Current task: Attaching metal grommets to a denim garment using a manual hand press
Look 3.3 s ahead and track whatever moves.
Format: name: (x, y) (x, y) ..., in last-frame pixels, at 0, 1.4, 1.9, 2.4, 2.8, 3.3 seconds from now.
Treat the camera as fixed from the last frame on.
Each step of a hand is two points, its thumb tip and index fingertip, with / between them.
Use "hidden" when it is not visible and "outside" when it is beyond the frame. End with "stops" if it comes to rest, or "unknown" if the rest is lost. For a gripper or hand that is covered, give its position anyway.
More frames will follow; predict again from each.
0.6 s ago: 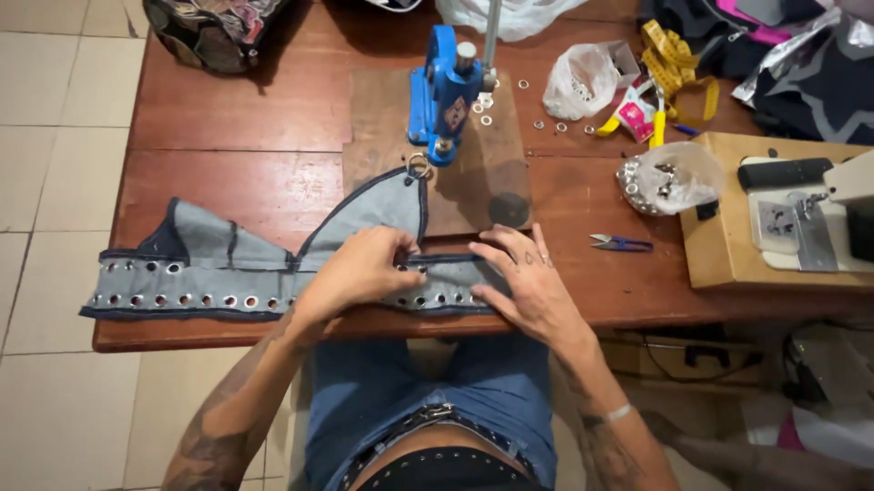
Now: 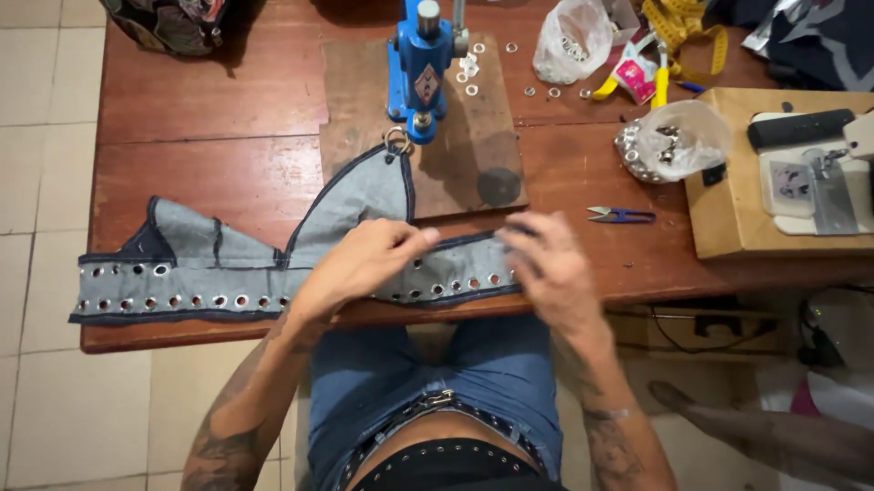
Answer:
blue thread snips: (623, 215) (466, 280) (461, 279) (446, 279) (465, 277) (448, 270)
left hand: (434, 240)/(425, 258) (428, 275)/(432, 248) stops
right hand: (512, 252)/(504, 228) (456, 291)/(472, 278) (456, 290)/(473, 284) (454, 289)/(469, 292) (463, 288)/(476, 276) (455, 283)/(475, 271)

